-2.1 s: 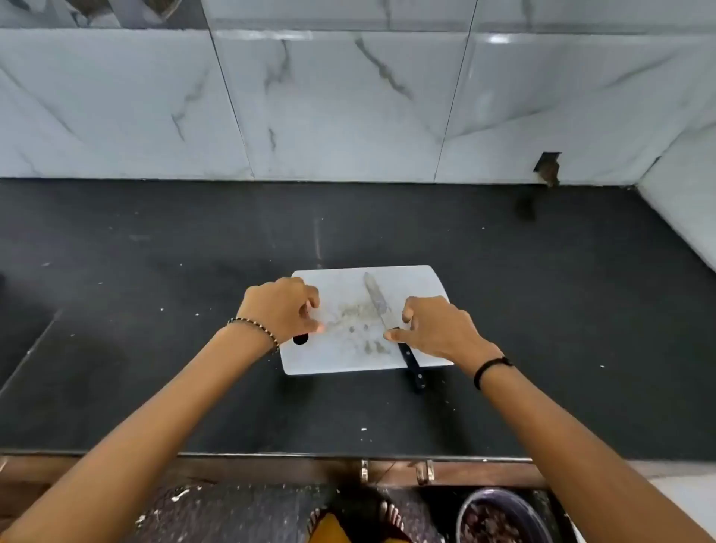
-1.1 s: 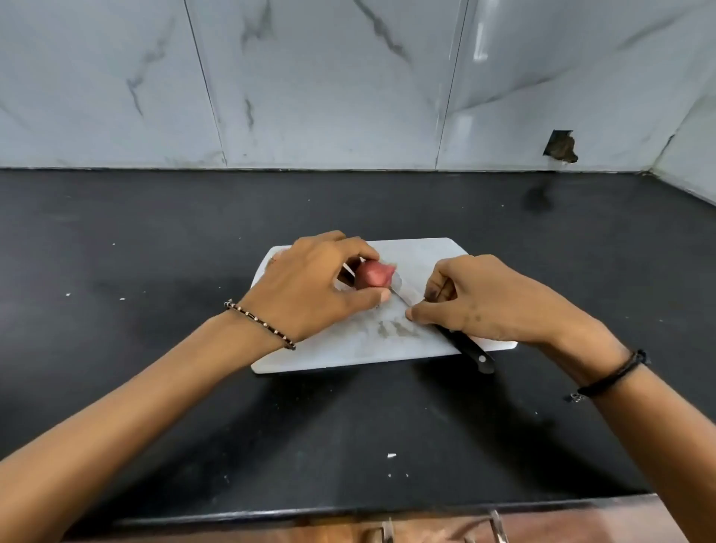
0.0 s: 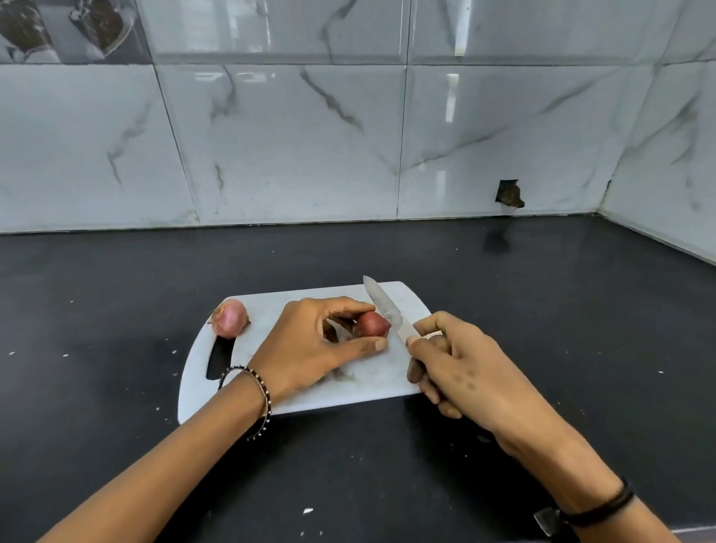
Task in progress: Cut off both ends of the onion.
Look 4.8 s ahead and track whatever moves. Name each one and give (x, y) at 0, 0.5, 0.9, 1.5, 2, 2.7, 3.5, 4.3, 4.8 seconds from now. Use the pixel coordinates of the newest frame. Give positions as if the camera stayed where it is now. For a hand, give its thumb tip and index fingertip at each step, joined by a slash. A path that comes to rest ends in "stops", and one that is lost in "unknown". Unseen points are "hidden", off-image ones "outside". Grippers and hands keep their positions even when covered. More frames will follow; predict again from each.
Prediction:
small red onion: (371, 326) (374, 324) (372, 324) (378, 319) (377, 321) (381, 322) (436, 332) (428, 333) (424, 332)
black-handled knife: (412, 338) (415, 338) (402, 329) (400, 323) (404, 330) (406, 334) (462, 338) (455, 352) (454, 348)
left hand: (384, 342)/(380, 313) (388, 339)/(381, 304) (389, 335)/(383, 306) (387, 331)/(383, 308) (389, 330)/(382, 307) (390, 334)/(383, 308) (449, 345)/(438, 317) (437, 349)/(439, 342) (436, 345)/(437, 330)
right hand: (414, 336)/(410, 345) (420, 340)/(421, 359) (423, 344)/(413, 346) (423, 345)/(410, 322) (428, 351)/(422, 356) (428, 358)/(420, 362) (473, 357)/(472, 368) (470, 376)/(456, 344) (476, 375)/(464, 360)

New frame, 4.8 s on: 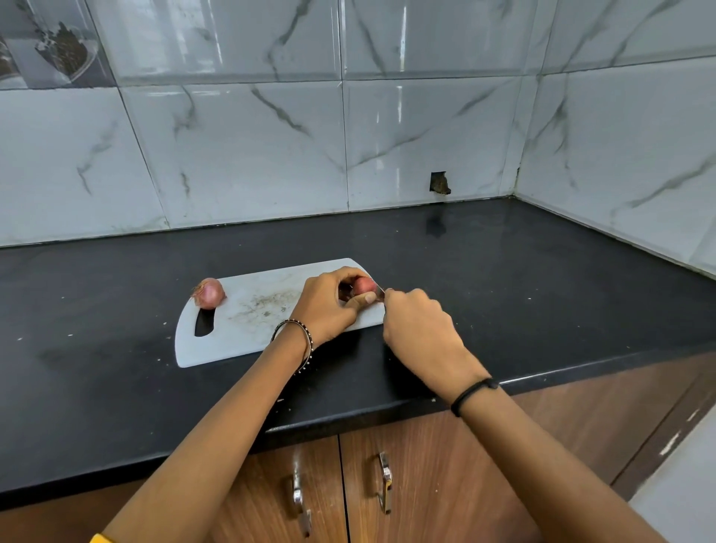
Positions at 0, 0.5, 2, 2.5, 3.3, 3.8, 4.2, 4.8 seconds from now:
black-handled knife: (383, 293) (399, 293) (409, 287) (438, 284) (390, 295) (383, 289) (380, 289) (376, 286)
right hand: (398, 309)/(392, 302) (398, 292)/(396, 309) (391, 283)/(382, 287) (420, 289)/(429, 294) (391, 294)/(382, 302) (386, 289)/(383, 292) (387, 295)/(389, 304) (384, 302)/(384, 311)

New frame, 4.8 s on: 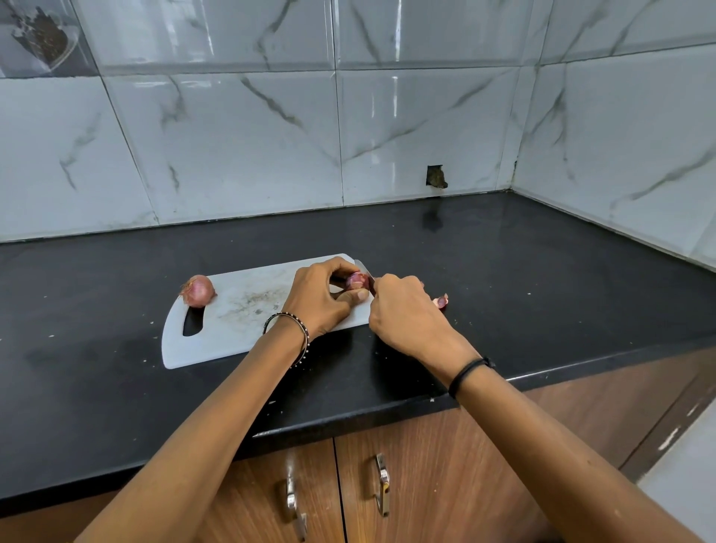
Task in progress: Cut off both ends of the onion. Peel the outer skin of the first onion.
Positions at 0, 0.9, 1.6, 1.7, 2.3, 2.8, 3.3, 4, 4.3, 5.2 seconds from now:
small red onion: (357, 282) (355, 281) (356, 282) (357, 281) (330, 255) (366, 262) (409, 273) (403, 270) (401, 263) (399, 266)
black-handled knife: (371, 282) (373, 290) (404, 290) (397, 290) (353, 309) (360, 318) stops
left hand: (360, 292)/(359, 277) (359, 291)/(365, 274) (361, 291)/(358, 268) (360, 289)/(357, 265) (340, 258)/(325, 249) (371, 277)/(359, 250) (422, 291)/(413, 262) (416, 282)/(408, 259) (405, 279)/(404, 251) (415, 282)/(409, 256)
right hand: (380, 299)/(380, 308) (384, 303)/(374, 280) (417, 299)/(414, 309) (408, 298)/(406, 304) (345, 293)/(354, 308) (392, 226)/(380, 268) (428, 237)/(414, 258) (428, 244)/(423, 259) (401, 262)/(408, 254) (409, 258)/(409, 256)

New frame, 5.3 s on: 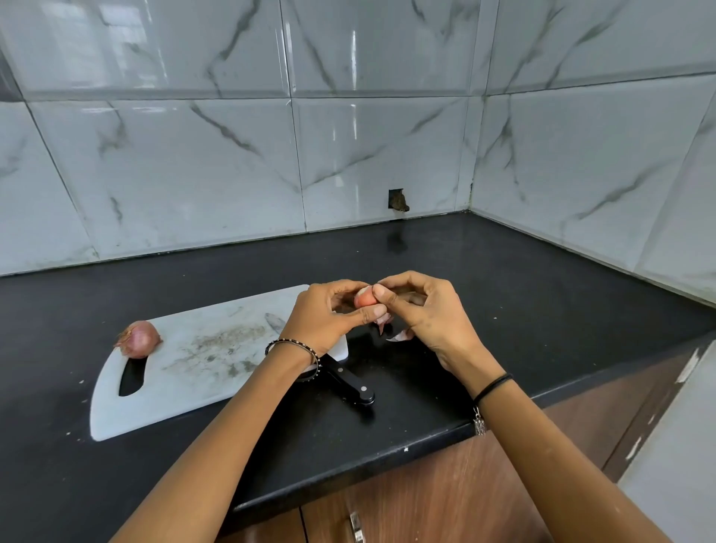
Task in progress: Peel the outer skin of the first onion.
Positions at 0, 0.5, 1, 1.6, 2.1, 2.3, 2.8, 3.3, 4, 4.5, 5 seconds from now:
small red onion: (367, 298) (359, 288) (367, 290) (367, 287) (369, 283) (371, 281) (372, 276) (374, 280) (364, 281) (370, 286) (370, 285)
left hand: (384, 311)/(378, 291) (371, 294)/(368, 284) (383, 302)/(371, 277) (356, 275)/(367, 281) (354, 277)/(363, 276) (355, 263)/(371, 274) (359, 260)/(384, 267) (365, 267)/(386, 280) (356, 267)/(376, 275) (363, 271)/(385, 273) (363, 271)/(384, 272)
right hand: (377, 288)/(378, 288) (387, 282)/(392, 283) (379, 277)/(376, 278) (366, 281)/(370, 274) (382, 276)/(371, 277) (383, 279)/(376, 273) (372, 279)/(378, 267) (376, 281)/(382, 273) (372, 290)/(376, 270) (360, 302)/(374, 287) (359, 303)/(374, 285)

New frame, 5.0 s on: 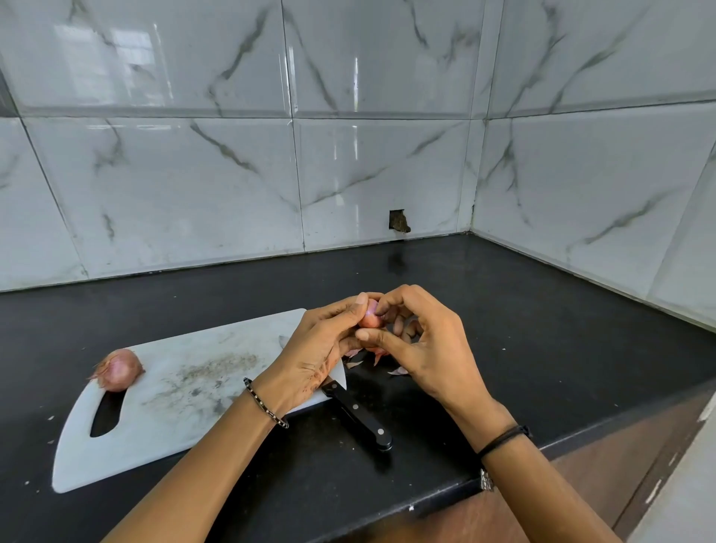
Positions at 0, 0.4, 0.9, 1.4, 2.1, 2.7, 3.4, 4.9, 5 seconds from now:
small red onion: (370, 313) (371, 314) (370, 316) (358, 309) (359, 313) (362, 325) (360, 324) (357, 311) (355, 312)
left hand: (364, 298)/(386, 299) (363, 299)/(382, 299) (365, 300)/(383, 306) (355, 293)/(373, 296) (359, 292)/(372, 306) (366, 304)/(375, 319) (365, 298)/(370, 320) (365, 300)/(374, 307) (369, 310)/(372, 305)
right hand: (359, 333)/(375, 314) (359, 333)/(383, 315) (361, 334)/(373, 321) (365, 320)/(365, 304) (372, 320)/(373, 306) (368, 327)/(375, 325) (361, 340)/(371, 335) (367, 316)/(373, 329) (368, 317)/(373, 328)

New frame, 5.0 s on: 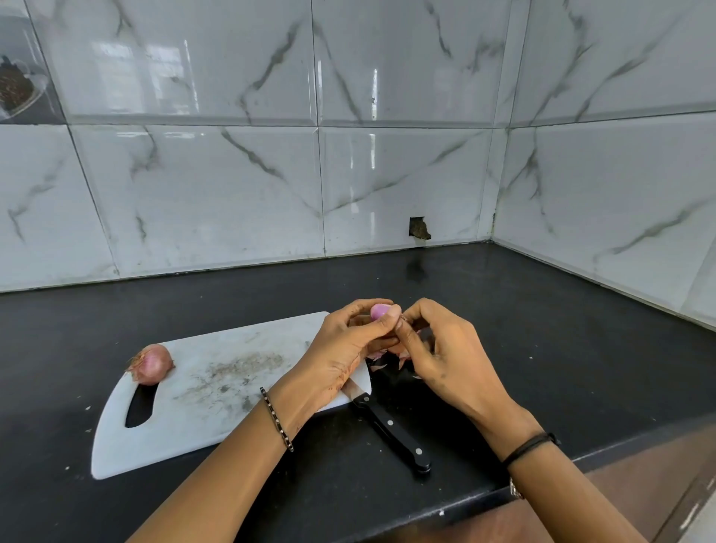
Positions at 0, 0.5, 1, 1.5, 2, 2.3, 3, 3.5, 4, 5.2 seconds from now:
small red onion: (381, 315) (377, 310) (372, 310) (383, 316) (379, 314) (383, 321) (385, 327) stops
left hand: (396, 313)/(398, 309) (372, 292)/(391, 314) (363, 290)/(386, 316) (377, 297)/(396, 318) (371, 299)/(389, 311) (388, 298)/(395, 316) (393, 297)/(393, 323) stops
right hand: (395, 320)/(400, 331) (410, 316)/(412, 328) (408, 320)/(419, 317) (395, 322)/(397, 324) (402, 323)/(403, 320) (376, 338)/(389, 318) (376, 344)/(399, 329) (377, 344)/(393, 331) (375, 345)/(392, 321) (374, 344)/(391, 338)

